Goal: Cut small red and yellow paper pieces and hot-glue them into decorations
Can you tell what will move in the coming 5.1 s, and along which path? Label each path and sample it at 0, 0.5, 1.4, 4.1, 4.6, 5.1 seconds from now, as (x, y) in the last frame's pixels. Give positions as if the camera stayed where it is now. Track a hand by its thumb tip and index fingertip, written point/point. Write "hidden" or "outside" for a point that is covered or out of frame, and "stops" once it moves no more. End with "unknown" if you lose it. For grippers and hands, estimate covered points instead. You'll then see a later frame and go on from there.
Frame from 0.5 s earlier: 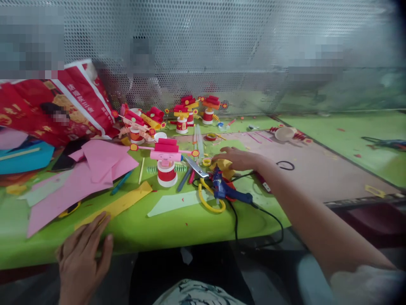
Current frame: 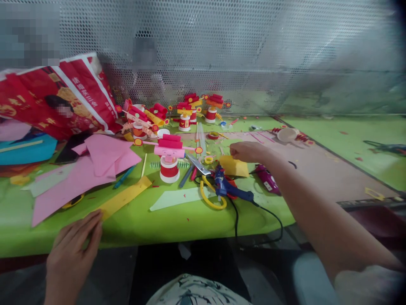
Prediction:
long yellow paper strip: (121, 201) (123, 201) hidden (126, 196) (142, 192) (164, 187)
small yellow paper sheet: (233, 166) (244, 147) hidden hidden hidden (241, 152)
right hand: (230, 158)/(230, 154) (245, 140)/(247, 135) (225, 159)/(227, 155) (227, 158)/(228, 155) (225, 162)/(226, 159) (253, 149)/(252, 151)

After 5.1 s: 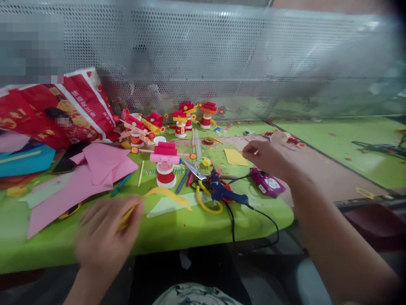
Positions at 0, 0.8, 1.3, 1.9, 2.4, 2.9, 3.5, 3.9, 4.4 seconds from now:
long yellow paper strip: (159, 193) (238, 157) (232, 161) (221, 161) (218, 158) (226, 159) stops
left hand: (127, 222)/(129, 218) (221, 156)/(221, 157) (215, 155)/(219, 152) (184, 198)/(196, 189) (169, 202)/(178, 196) stops
right hand: (244, 153)/(244, 155) (288, 176)/(283, 175) (255, 161)/(250, 163) (225, 162)/(227, 156) (220, 156)/(222, 152) (225, 155)/(226, 150) (216, 168)/(216, 164) (220, 165)/(219, 161) (217, 164)/(216, 159)

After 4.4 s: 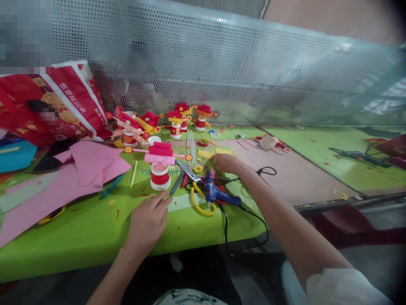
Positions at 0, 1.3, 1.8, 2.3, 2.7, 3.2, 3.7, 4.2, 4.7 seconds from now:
blue hot glue gun: (216, 192) (216, 192) (223, 181) (222, 173) (220, 171) (221, 171) (218, 172) stops
left hand: (163, 204)/(172, 199) (163, 203)/(172, 197) (163, 203)/(171, 198) (163, 203)/(172, 199) (163, 203)/(172, 197) (162, 213)/(171, 202) (153, 214)/(160, 205) (160, 215)/(156, 231) (165, 218)/(160, 226)
right hand: (211, 165)/(210, 161) (226, 202)/(225, 191) (232, 189)/(229, 177) (231, 177)/(227, 169) (228, 177)/(226, 170) (227, 177)/(227, 169) (178, 209)/(174, 212) (167, 211)/(165, 215) (164, 213)/(165, 212)

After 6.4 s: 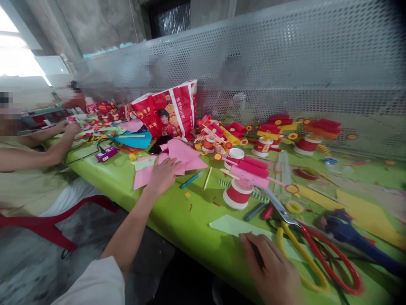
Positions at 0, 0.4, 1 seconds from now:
stack of pink paper sheets: (173, 163) (170, 142) (170, 165)
left hand: (172, 172)/(183, 163) (163, 143)/(164, 144) (158, 174)/(170, 168)

